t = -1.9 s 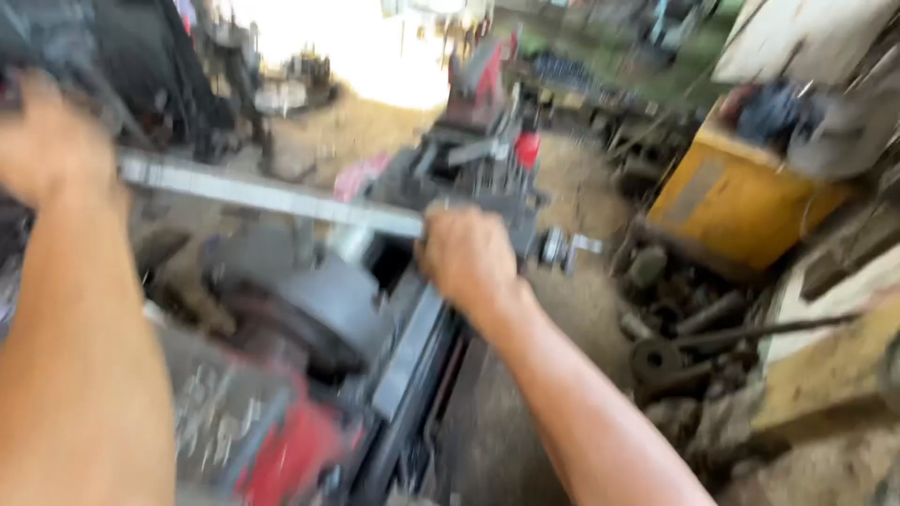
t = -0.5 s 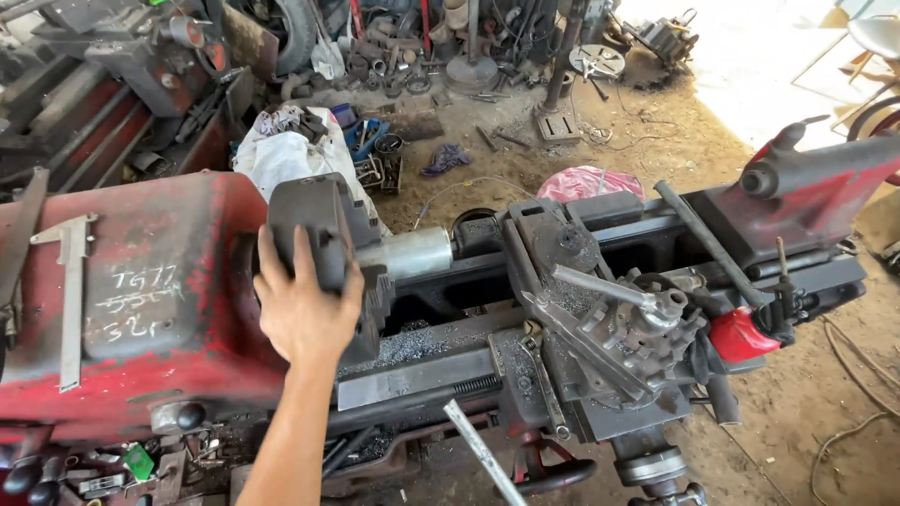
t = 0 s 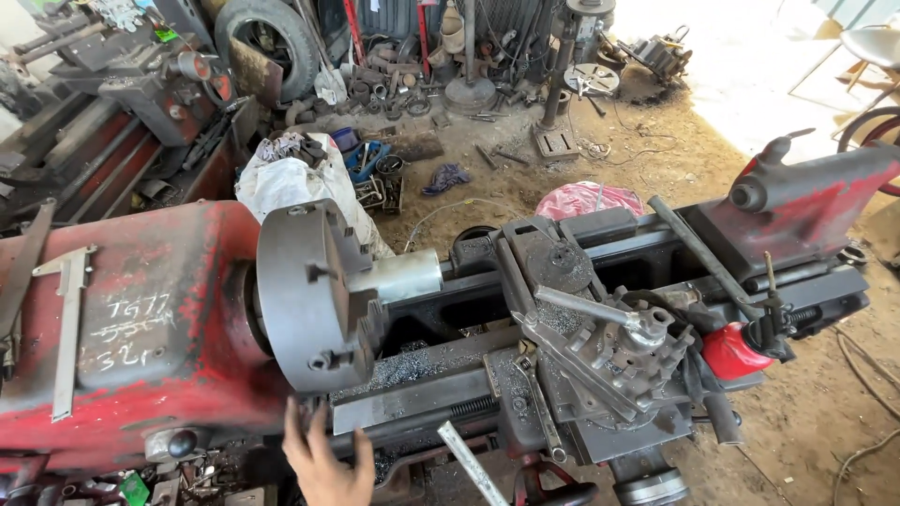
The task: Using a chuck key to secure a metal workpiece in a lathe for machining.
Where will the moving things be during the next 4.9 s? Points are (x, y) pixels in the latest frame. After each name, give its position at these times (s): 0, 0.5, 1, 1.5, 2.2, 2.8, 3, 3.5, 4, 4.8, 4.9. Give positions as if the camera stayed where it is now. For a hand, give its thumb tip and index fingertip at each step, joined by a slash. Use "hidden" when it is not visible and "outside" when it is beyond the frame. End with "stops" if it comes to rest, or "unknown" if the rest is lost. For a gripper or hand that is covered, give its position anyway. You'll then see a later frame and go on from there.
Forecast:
steel T-handle chuck key: hidden (532, 413) (272, 227) (227, 206) (256, 152) (240, 157) (235, 154) (391, 479) (297, 146) (250, 146) (253, 148)
left hand: (357, 423)/(320, 398) (340, 277)/(269, 249) (352, 315)/(252, 281) (78, 171)/(62, 153) (130, 185)/(105, 192) (135, 228)/(88, 241) (139, 246)/(99, 228) (95, 169)/(109, 142) (335, 315)/(252, 283) (138, 194)/(100, 217) (130, 188)/(103, 227)

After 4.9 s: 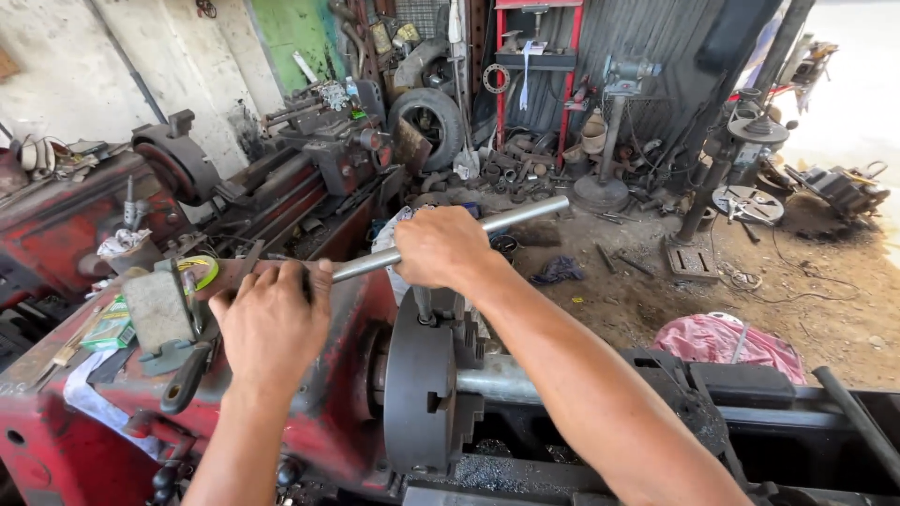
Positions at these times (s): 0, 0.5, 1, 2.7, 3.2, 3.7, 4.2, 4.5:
steel T-handle chuck key: (415, 250) (398, 255) (413, 252) outside (401, 430) (338, 442) (344, 439) (389, 439)
round dark gray lathe chuck: (426, 379) (426, 379) (426, 379) (424, 385) (407, 384) stops
left hand: (327, 267)/(299, 288) (315, 246)/(292, 272) (315, 229)/(314, 224) (449, 306)/(419, 295) (232, 274)/(246, 276) (251, 325)/(222, 358) (240, 326)/(233, 362) (293, 351)/(276, 381)
right hand: (410, 265)/(422, 266) (496, 238)/(500, 242) (519, 256)/(519, 257) outside (399, 448)/(420, 453) (362, 458)/(385, 459) (354, 455)/(380, 447) (349, 432)/(366, 441)

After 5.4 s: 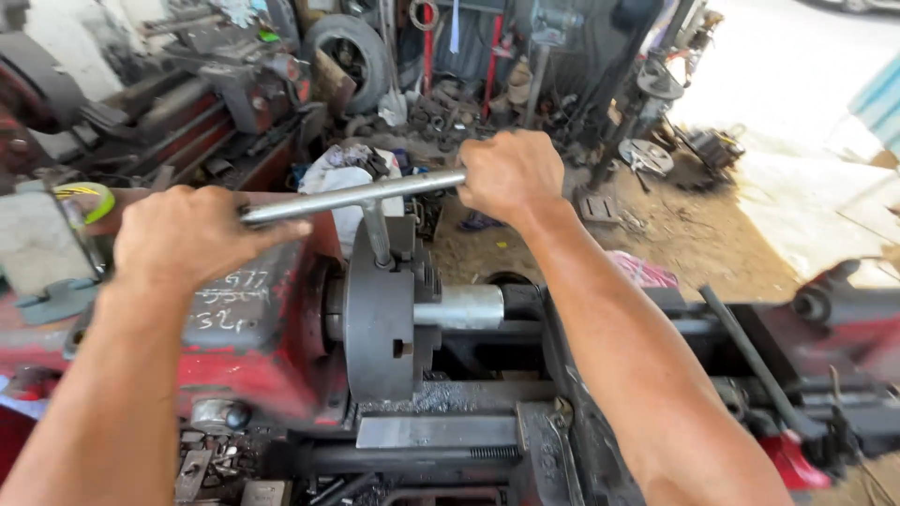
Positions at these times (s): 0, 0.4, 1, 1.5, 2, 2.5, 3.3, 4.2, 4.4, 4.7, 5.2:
steel T-handle chuck key: (368, 195) (375, 195) (375, 209) (385, 489) (504, 241) (391, 168) (389, 157) (392, 156) (385, 161) stops
round dark gray lathe chuck: (385, 312) (385, 312) (385, 312) (385, 312) (394, 294) (394, 299) (393, 310) stops
left hand: (307, 221)/(240, 220) (271, 233)/(228, 246) (281, 272)/(248, 273) (221, 262)/(231, 245) (425, 296)/(382, 250) (427, 358)/(392, 325) (228, 109)/(230, 148) (244, 124)/(244, 152) (234, 114)/(231, 147) (182, 112)/(192, 152) (210, 121)/(213, 158)
right hand: (477, 184)/(487, 186) (461, 170)/(477, 170) (407, 250)/(400, 199) (370, 466)/(368, 417) (479, 244)/(495, 255) (390, 177)/(406, 182) (475, 163)/(488, 162) (475, 143)/(490, 154) (478, 153)/(488, 163) stops

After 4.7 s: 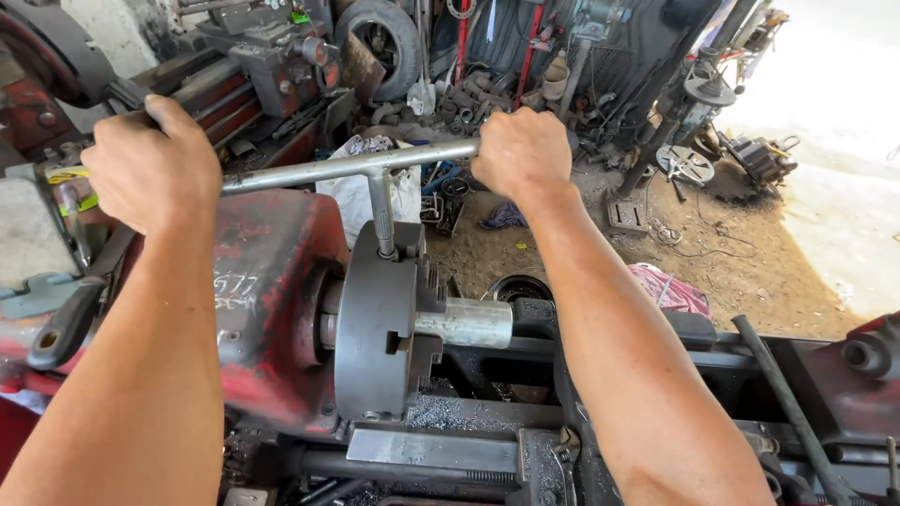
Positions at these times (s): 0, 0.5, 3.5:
left hand: (152, 99)/(165, 144) (181, 111)/(188, 151) (401, 285)/(375, 261)

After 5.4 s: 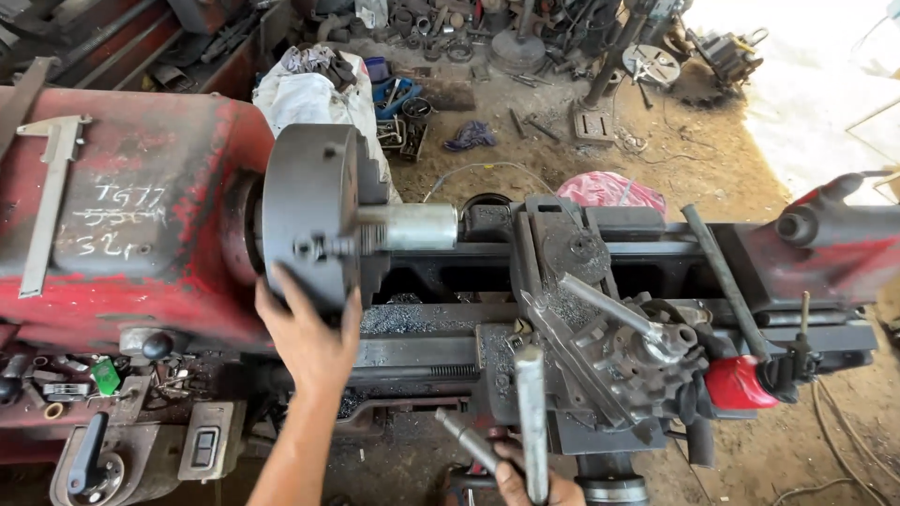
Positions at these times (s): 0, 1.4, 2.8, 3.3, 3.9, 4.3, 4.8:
steel T-handle chuck key: (532, 443) (509, 416) hidden (411, 105) (272, 45) (242, 43) (257, 49)
round dark gray lathe chuck: (321, 222) (312, 205) (313, 236) (320, 230) (316, 239) stops
left hand: (357, 293)/(272, 267) (348, 258)/(277, 223) (299, 175)/(256, 184) (289, 136)/(281, 168) outside (146, 72)/(108, 97) (119, 94)/(81, 113)
right hand: (502, 460)/(500, 443) (474, 436)/(475, 426) unknown

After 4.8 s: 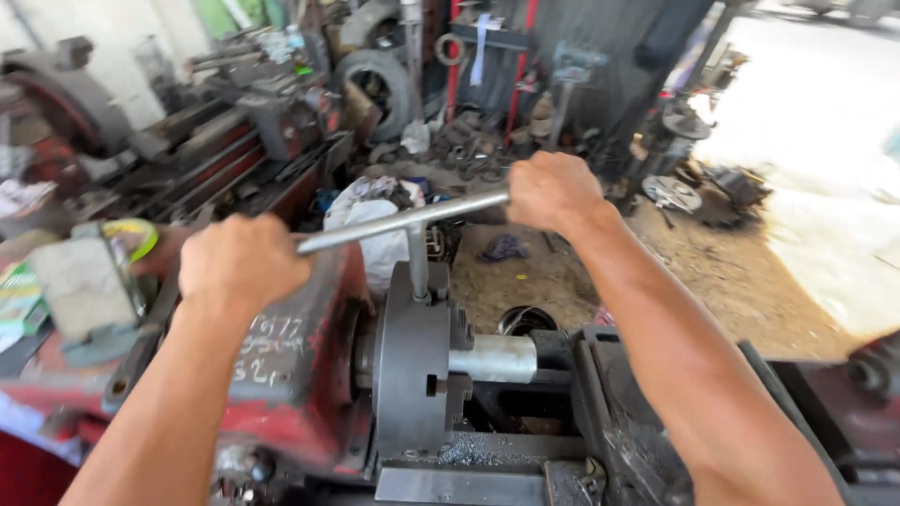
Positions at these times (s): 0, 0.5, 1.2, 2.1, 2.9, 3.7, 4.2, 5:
steel T-handle chuck key: (413, 219) (400, 235) (435, 272) (588, 364) (426, 213) (428, 204) (435, 208) (417, 220)
round dark gray lathe chuck: (419, 358) (419, 358) (419, 358) (425, 337) (419, 354) stops
left hand: (315, 253)/(276, 262) (288, 296)/(252, 302) (389, 410)/(331, 438) (456, 342)/(408, 303) (406, 334)/(371, 295) (342, 172)/(317, 192) (351, 166)/(342, 181) (275, 128)/(288, 159)
right hand: (513, 209)/(530, 210) (476, 196)/(481, 188) (433, 322)/(433, 266) (557, 370)/(581, 372) (410, 231)/(437, 226) (411, 218)/(437, 219) (493, 242)/(513, 231) (535, 263)/(535, 279)

